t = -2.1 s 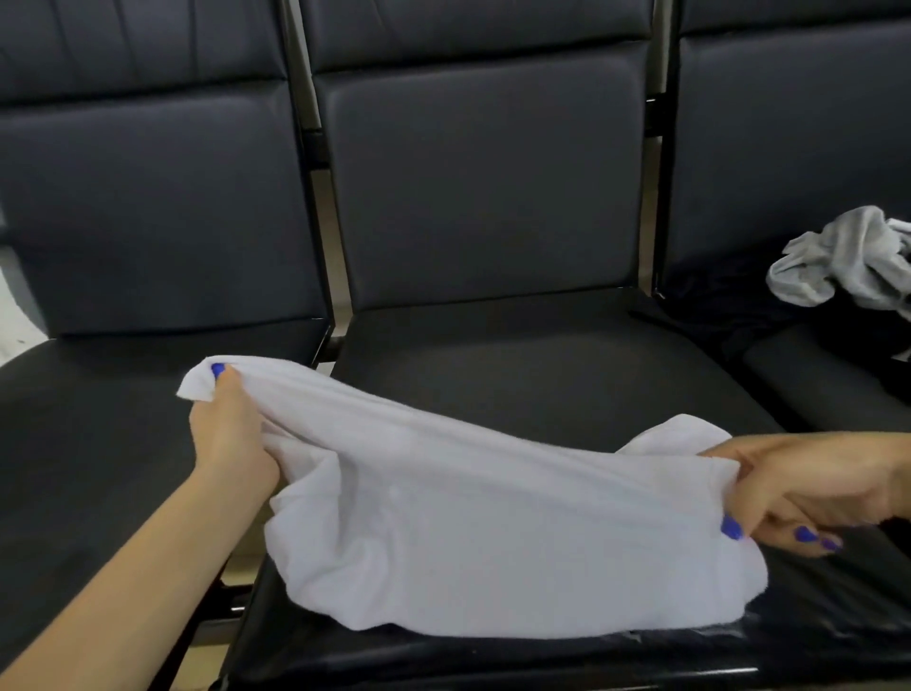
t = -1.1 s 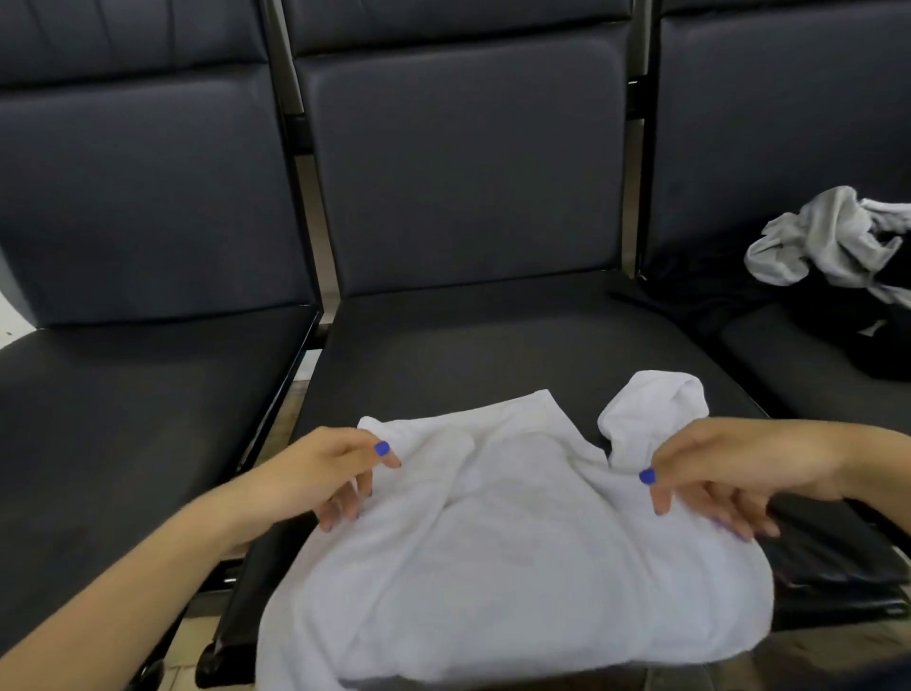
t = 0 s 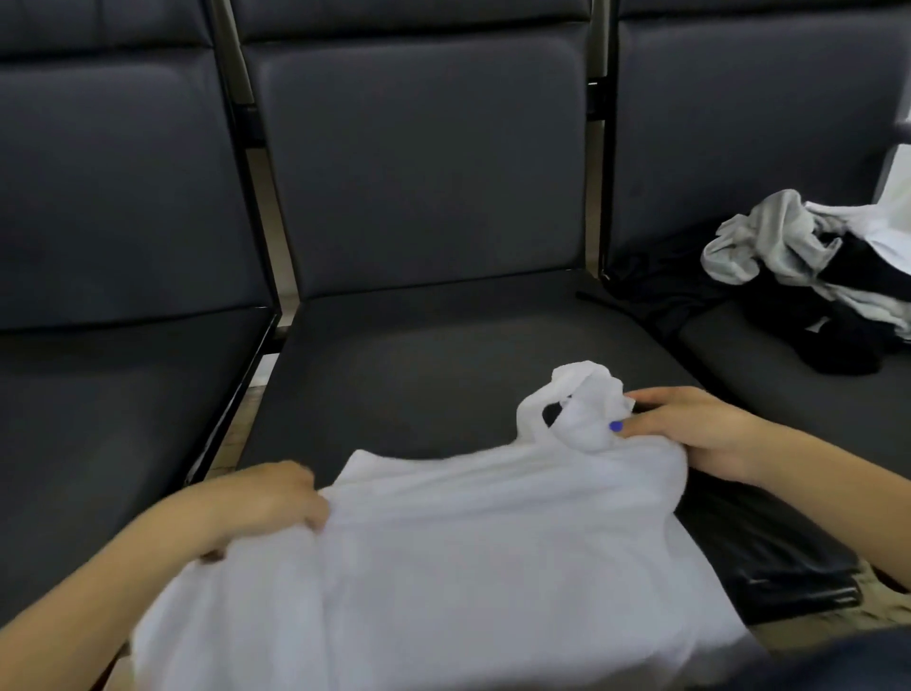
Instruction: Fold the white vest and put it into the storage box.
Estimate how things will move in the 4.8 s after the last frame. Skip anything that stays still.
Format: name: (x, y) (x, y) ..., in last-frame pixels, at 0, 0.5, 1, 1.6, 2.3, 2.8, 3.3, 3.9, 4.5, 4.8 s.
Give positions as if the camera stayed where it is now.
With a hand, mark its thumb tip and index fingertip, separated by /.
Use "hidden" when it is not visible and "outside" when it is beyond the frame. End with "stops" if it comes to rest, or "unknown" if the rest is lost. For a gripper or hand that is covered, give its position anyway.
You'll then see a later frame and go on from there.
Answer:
white vest: (470, 570) (480, 590) (461, 561) (476, 549) (488, 542) (530, 585) hidden (490, 483) (447, 365) (449, 381)
left hand: (329, 522)/(300, 515) (448, 477)/(436, 441) (457, 409)/(486, 395) (411, 355)/(418, 337) (381, 328)/(374, 301) (376, 332)/(367, 261) outside (290, 116)/(295, 164) (361, 238)/(369, 243) (380, 270)/(381, 261)
right hand: (615, 442)/(604, 423) (494, 454)/(492, 455) (458, 400)/(444, 381) (495, 465)/(484, 459) (593, 390)/(600, 395) (750, 379)/(683, 357) outside (602, 172)/(590, 169) (494, 233)/(494, 234) (482, 272)/(482, 238)

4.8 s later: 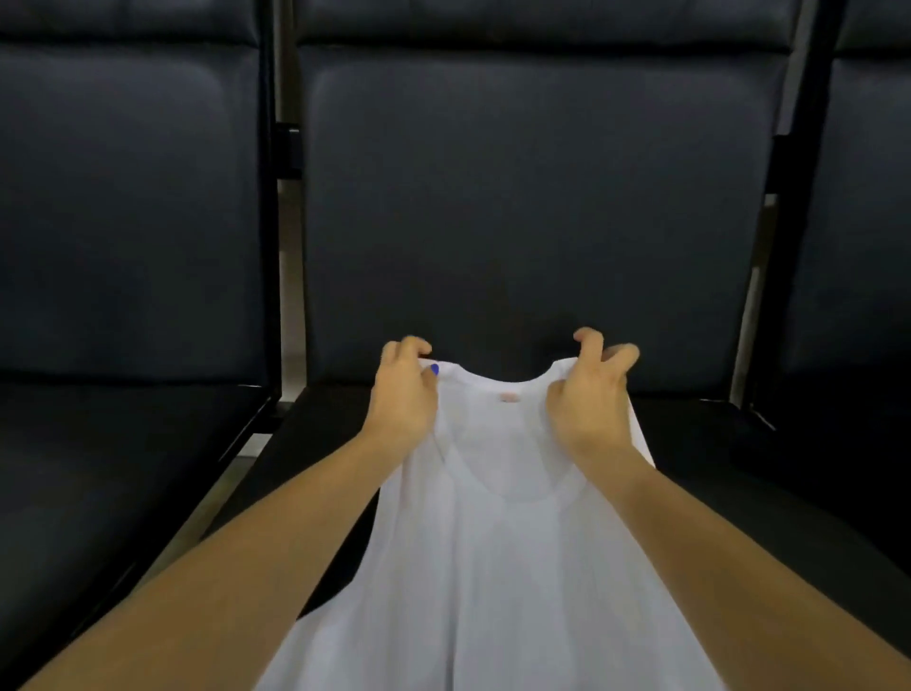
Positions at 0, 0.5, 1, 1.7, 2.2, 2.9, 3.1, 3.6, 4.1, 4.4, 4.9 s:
white vest: (505, 577) outside outside outside outside outside outside stops
left hand: (423, 362)/(427, 346) outside unknown
right hand: (573, 385)/(578, 335) (557, 492)/(552, 436) outside unknown

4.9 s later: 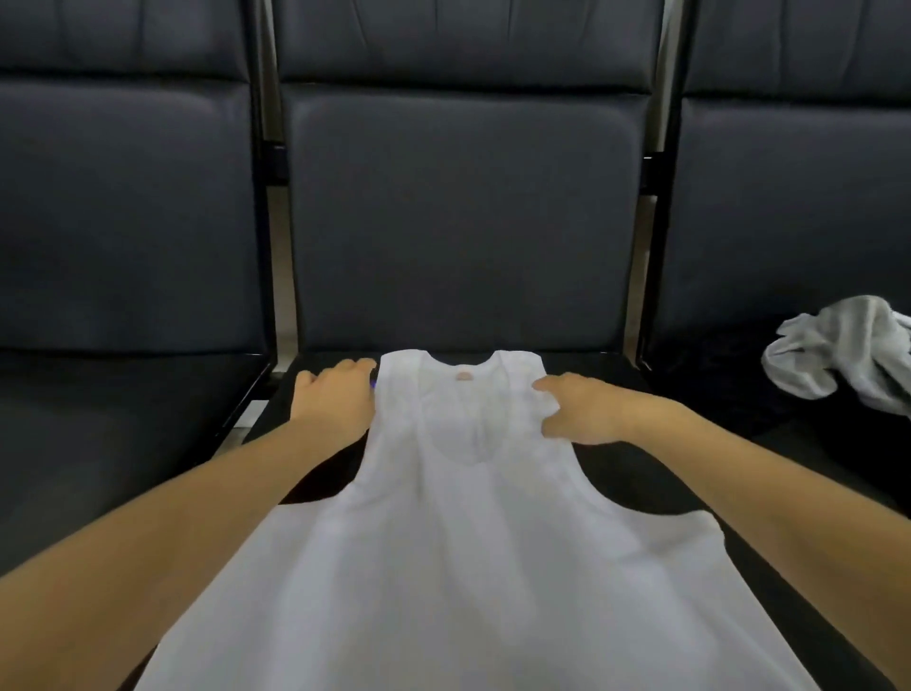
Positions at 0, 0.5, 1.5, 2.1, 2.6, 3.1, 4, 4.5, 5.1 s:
white vest: (470, 570) (466, 543) (498, 583) (495, 686) (485, 690) (488, 686) outside (492, 617) (465, 510)
left hand: (366, 380)/(369, 358) (406, 350)/(400, 349) (371, 232)/(374, 224) outside (267, 515)/(260, 540) (260, 474)/(246, 492) (269, 504)/(271, 467) (242, 418)/(238, 399) (223, 339)/(229, 328)
right hand: (541, 422)/(530, 375) (523, 367)/(528, 356) (743, 286)/(725, 290) outside (620, 568)/(630, 562) (670, 478)/(684, 497) (673, 517)/(664, 486) (740, 425)/(725, 401) (744, 412)/(733, 411)

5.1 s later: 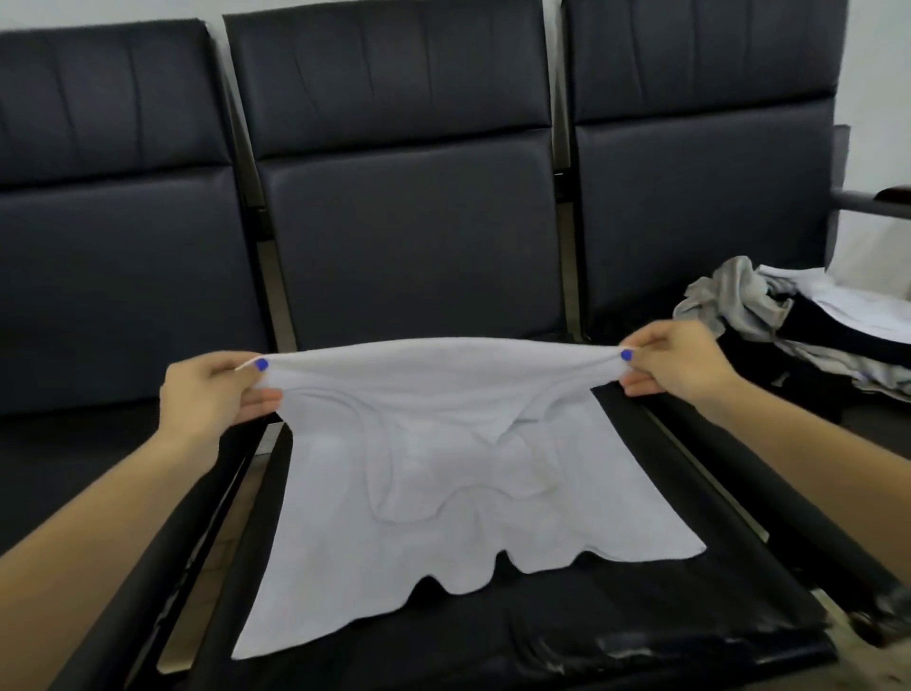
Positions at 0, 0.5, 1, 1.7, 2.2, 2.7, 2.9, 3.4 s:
white vest: (455, 470) (459, 522) (452, 442) (446, 461) (452, 502) (464, 506) stops
left hand: (260, 362)/(261, 354) (226, 530)/(238, 535) (249, 310)/(250, 301) (253, 374)/(259, 366) (256, 543)/(268, 551) (257, 582)/(273, 575) (252, 593)/(276, 582) (243, 543)/(256, 535)
right hand: (628, 354)/(621, 355) (683, 495)/(663, 477) (558, 251)/(568, 244) (597, 331)/(589, 327) (640, 491)/(650, 488) (673, 472)/(665, 474) (682, 480)/(665, 488) (701, 434)/(667, 442)

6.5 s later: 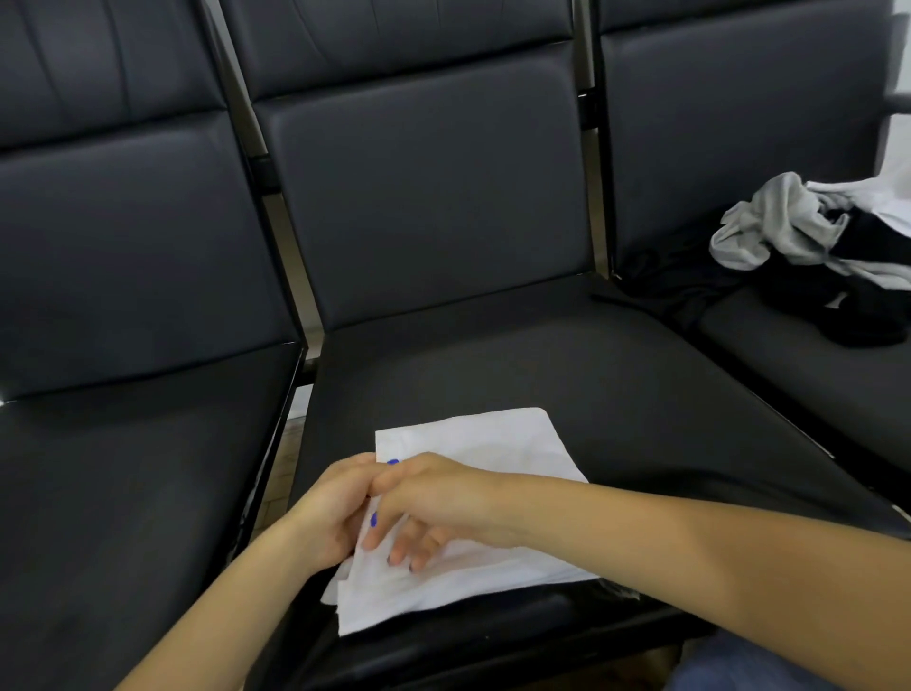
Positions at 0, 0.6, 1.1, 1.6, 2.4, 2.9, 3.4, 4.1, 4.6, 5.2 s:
white vest: (470, 513) (468, 497) (466, 497) (472, 496) (477, 499) (480, 500) (480, 492) (525, 491) (621, 466) (715, 333)
left hand: (397, 478)/(406, 478) (387, 452)/(384, 423) (366, 476)/(381, 448) (393, 464)/(376, 417) (397, 492)/(384, 415) (394, 495)/(392, 430) (396, 449)/(396, 399) (482, 537)/(469, 475) (531, 471)/(502, 488) (641, 227)/(672, 232)
right hand: (378, 516)/(363, 520) (418, 556)/(395, 511) (395, 594)/(371, 526) (442, 562)/(407, 542) (504, 573)/(471, 535) (528, 557)/(494, 545) (535, 556)/(487, 562) (607, 417)/(609, 435) (675, 428)/(679, 436) (742, 339)/(720, 337)

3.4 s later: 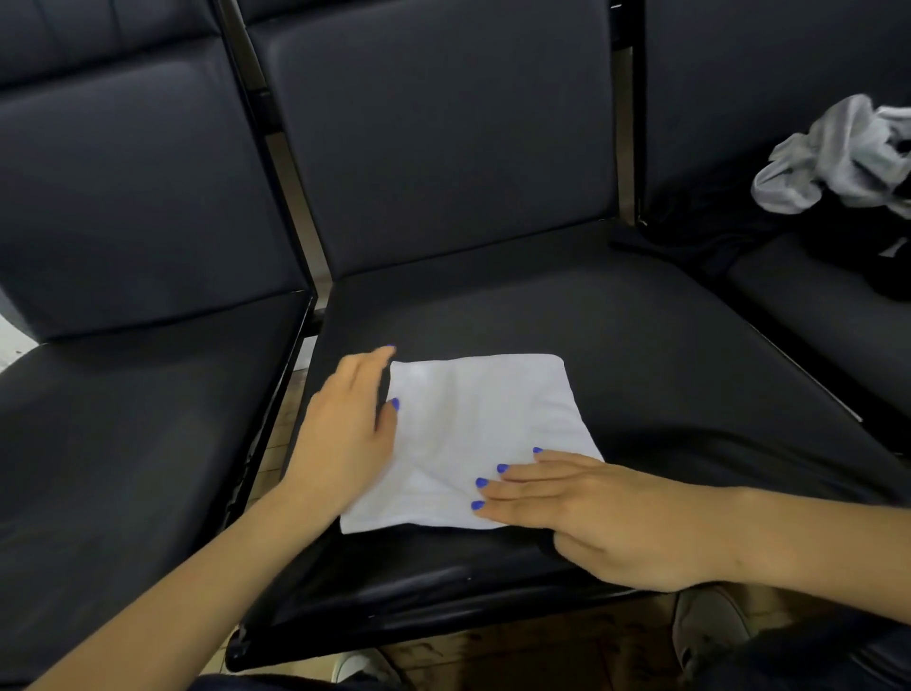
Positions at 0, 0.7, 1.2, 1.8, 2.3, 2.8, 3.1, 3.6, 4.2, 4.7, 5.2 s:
white vest: (473, 442) (519, 443) (623, 422) (734, 279) outside outside hidden outside outside outside outside
left hand: (390, 397)/(392, 347) (472, 485)/(464, 425) (529, 423)/(499, 439) (653, 149)/(691, 155) unknown
right hand: (524, 506)/(476, 509) (610, 370)/(611, 389) (684, 384)/(688, 393) (769, 287)/(744, 285) unknown

